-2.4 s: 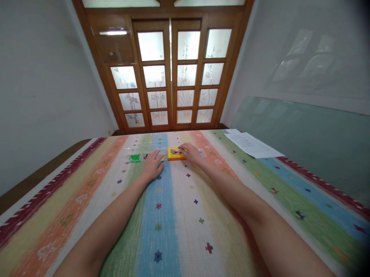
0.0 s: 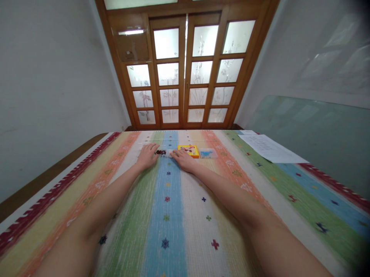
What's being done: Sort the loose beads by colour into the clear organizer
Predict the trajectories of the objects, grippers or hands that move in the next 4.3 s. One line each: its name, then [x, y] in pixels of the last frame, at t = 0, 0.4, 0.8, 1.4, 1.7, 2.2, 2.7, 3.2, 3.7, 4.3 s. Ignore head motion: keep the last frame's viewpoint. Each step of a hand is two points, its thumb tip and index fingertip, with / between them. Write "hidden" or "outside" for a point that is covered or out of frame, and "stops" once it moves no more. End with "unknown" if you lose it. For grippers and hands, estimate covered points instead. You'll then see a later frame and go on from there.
left hand: [158, 155]/[160, 146] [156, 158]/[160, 149] [156, 160]/[160, 150] [158, 161]/[161, 155] [159, 162]/[162, 154] [160, 162]/[163, 154] [158, 158]/[160, 151] [147, 157]/[147, 150] [147, 163]/[147, 152] [154, 164]/[152, 153]
right hand: [176, 159]/[170, 154] [178, 160]/[171, 155] [176, 160]/[170, 155] [175, 161]/[172, 154] [175, 161]/[173, 155] [175, 161]/[173, 155] [175, 161]/[173, 155] [176, 161]/[174, 156] [176, 161]/[174, 156] [193, 154]/[193, 149]

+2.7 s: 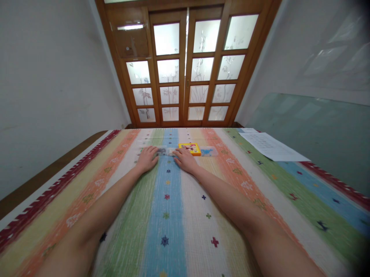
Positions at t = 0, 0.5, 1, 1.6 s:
left hand: [157, 156]/[159, 148] [146, 154]/[146, 147] [147, 160]/[147, 149] [154, 161]/[152, 150]
right hand: [175, 158]/[173, 153] [175, 158]/[174, 153] [176, 158]/[173, 153] [193, 151]/[193, 146]

